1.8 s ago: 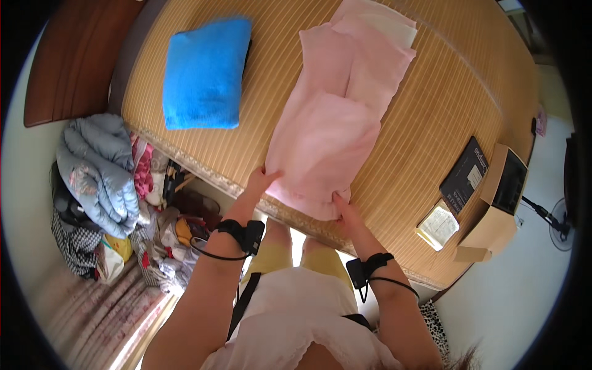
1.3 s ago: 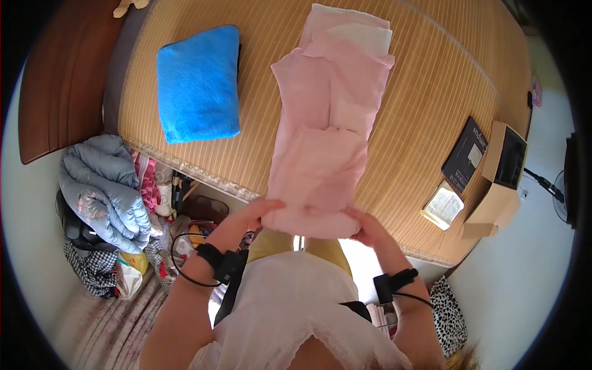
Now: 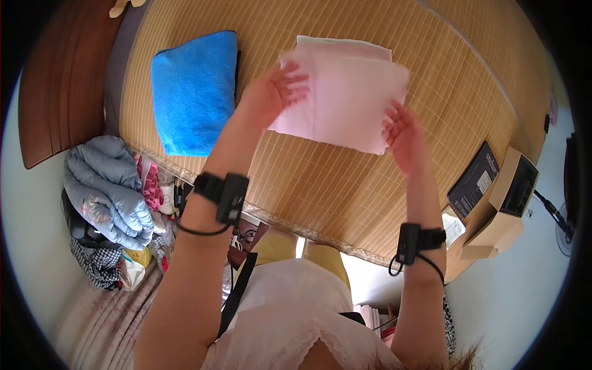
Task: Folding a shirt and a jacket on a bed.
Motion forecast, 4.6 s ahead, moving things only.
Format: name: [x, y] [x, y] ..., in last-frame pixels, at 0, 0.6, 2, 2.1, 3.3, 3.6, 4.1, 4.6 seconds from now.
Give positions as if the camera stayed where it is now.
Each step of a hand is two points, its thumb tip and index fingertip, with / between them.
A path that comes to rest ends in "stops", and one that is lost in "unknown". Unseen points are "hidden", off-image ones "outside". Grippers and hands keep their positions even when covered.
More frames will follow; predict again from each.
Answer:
pink garment: [340, 97] [348, 73] [175, 98] stops
brown long-sleeved shirt: hidden hidden [181, 257] [181, 257] [181, 257] [182, 258] [141, 317] [174, 350]
left hand: [285, 69]/[300, 68] [332, 74]/[331, 69] [264, 211]/[264, 209] [264, 224]/[266, 221] [200, 275]/[199, 270] [190, 257]/[193, 254] [135, 327]/[137, 322] outside/[140, 366]
right hand: [405, 112]/[388, 108] [380, 88]/[381, 90] [294, 166]/[284, 147] [294, 173]/[287, 155] [193, 333]/[196, 327] [212, 320]/[212, 313] [226, 337]/[224, 330] [291, 354]/[286, 351]

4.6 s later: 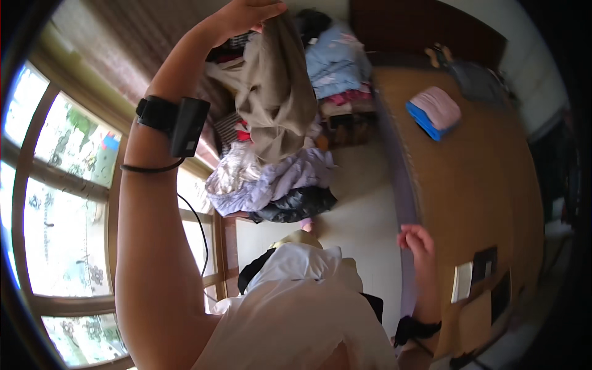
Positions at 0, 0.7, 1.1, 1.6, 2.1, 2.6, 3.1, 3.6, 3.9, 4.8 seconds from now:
brown long-sleeved shirt: [275, 92] [468, 182] [478, 217] [363, 318] [468, 252] [449, 226] [469, 165] [441, 150] [426, 163] [432, 203]
left hand: [283, 5]/[277, 16] [518, 110]/[511, 120] [529, 194]/[524, 185] [357, 226]/[368, 225] [379, 208]/[396, 212] [439, 148]/[447, 169] [465, 68]/[489, 94] [488, 56]/[500, 94] [445, 58]/[450, 74] [445, 102]/[446, 121]
right hand: [409, 235]/[403, 230] [467, 239]/[471, 221] [487, 222]/[523, 194] [455, 365]/[479, 314] [514, 293]/[509, 260] [499, 291]/[501, 267] [435, 278]/[445, 269] [443, 203]/[445, 189] [476, 204]/[460, 194] [502, 228]/[493, 230]

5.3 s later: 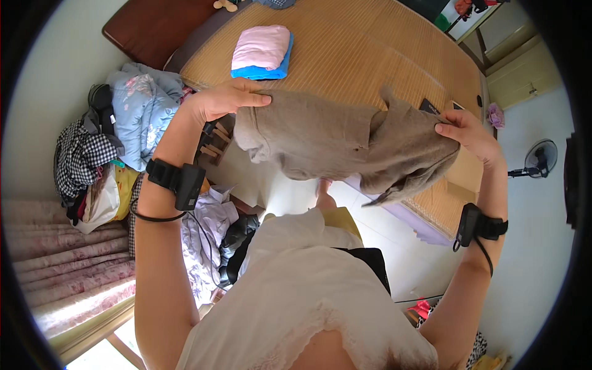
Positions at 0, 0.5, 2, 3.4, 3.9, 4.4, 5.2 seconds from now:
brown long-sleeved shirt: [338, 143] [343, 76] [329, 79] [336, 93] [338, 96] [331, 86] [335, 88]
left hand: [273, 96]/[273, 99] [303, 36]/[296, 30] [297, 192]/[296, 189] [303, 141]/[302, 143] [322, 142]/[315, 144] [320, 131]/[312, 132] [340, 129]/[313, 133]
right hand: [436, 126]/[437, 128] [391, 51]/[391, 45] [353, 133]/[335, 110] [375, 80]/[374, 83] [380, 108]/[371, 103] [369, 80]/[369, 79] [356, 110]/[355, 114]

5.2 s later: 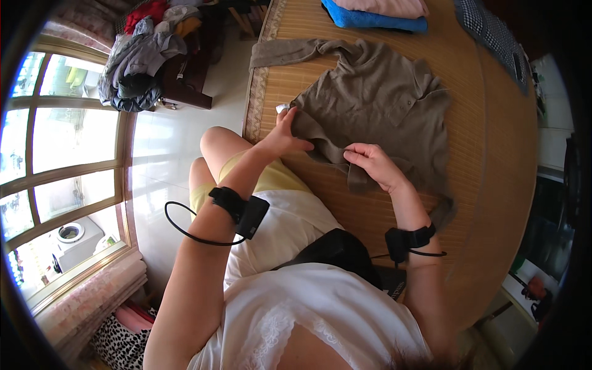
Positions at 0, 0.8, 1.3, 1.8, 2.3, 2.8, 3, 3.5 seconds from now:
brown long-sleeved shirt: [379, 116] [367, 128] [364, 124] [357, 112] [349, 98] [351, 115] [354, 114] [355, 117]
left hand: [309, 144]/[293, 108] [303, 132]/[314, 126] [337, 143]/[347, 156] [321, 137]/[319, 102] [337, 121]/[338, 108] [347, 108]/[345, 110] [359, 132]/[361, 128] [340, 117]/[337, 98]
right hand: [346, 155]/[341, 159] [445, 100]/[440, 97] [338, 146]/[339, 142] [361, 91]/[351, 75] [354, 83]/[353, 67] [329, 116]/[325, 99] [326, 101]/[323, 86] [328, 103]/[324, 88]

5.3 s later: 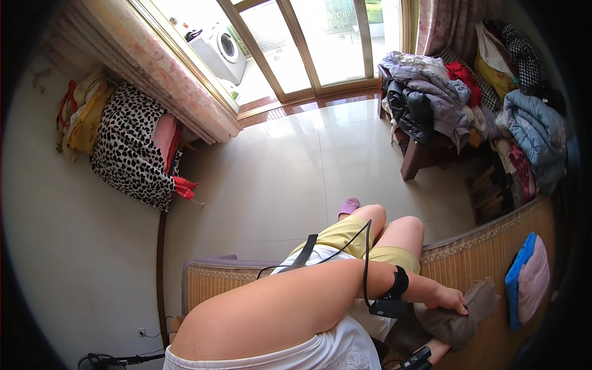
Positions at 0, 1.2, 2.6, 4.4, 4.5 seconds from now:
brown long-sleeved shirt: hidden [444, 303] [435, 290] [435, 272] [434, 272]

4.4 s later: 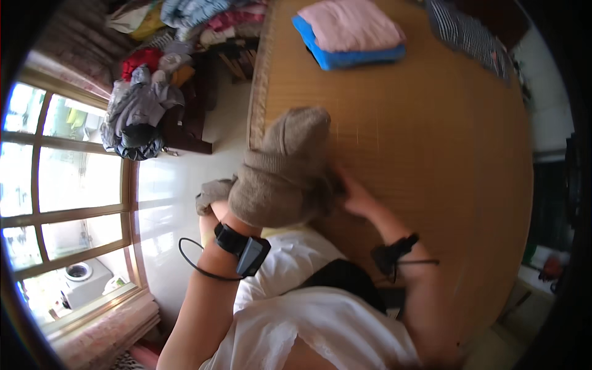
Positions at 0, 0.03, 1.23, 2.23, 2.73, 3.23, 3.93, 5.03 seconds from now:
brown long-sleeved shirt: [282, 171] [285, 169] [306, 173] [286, 183] [273, 195] [240, 181] [266, 189] [262, 197]
left hand: [266, 182]/[265, 164] [265, 181]/[264, 165] [319, 191]/[315, 168] [308, 190]/[298, 171] [295, 196]/[288, 172] [287, 196]/[281, 169] [285, 188]/[279, 162] [278, 200]/[261, 172]
right hand: [337, 194]/[337, 172] [334, 203]/[332, 182] [357, 143]/[351, 139] [325, 168]/[328, 153] [316, 177]/[315, 183] [303, 190]/[301, 190] [323, 156]/[319, 142] [286, 208]/[287, 203]

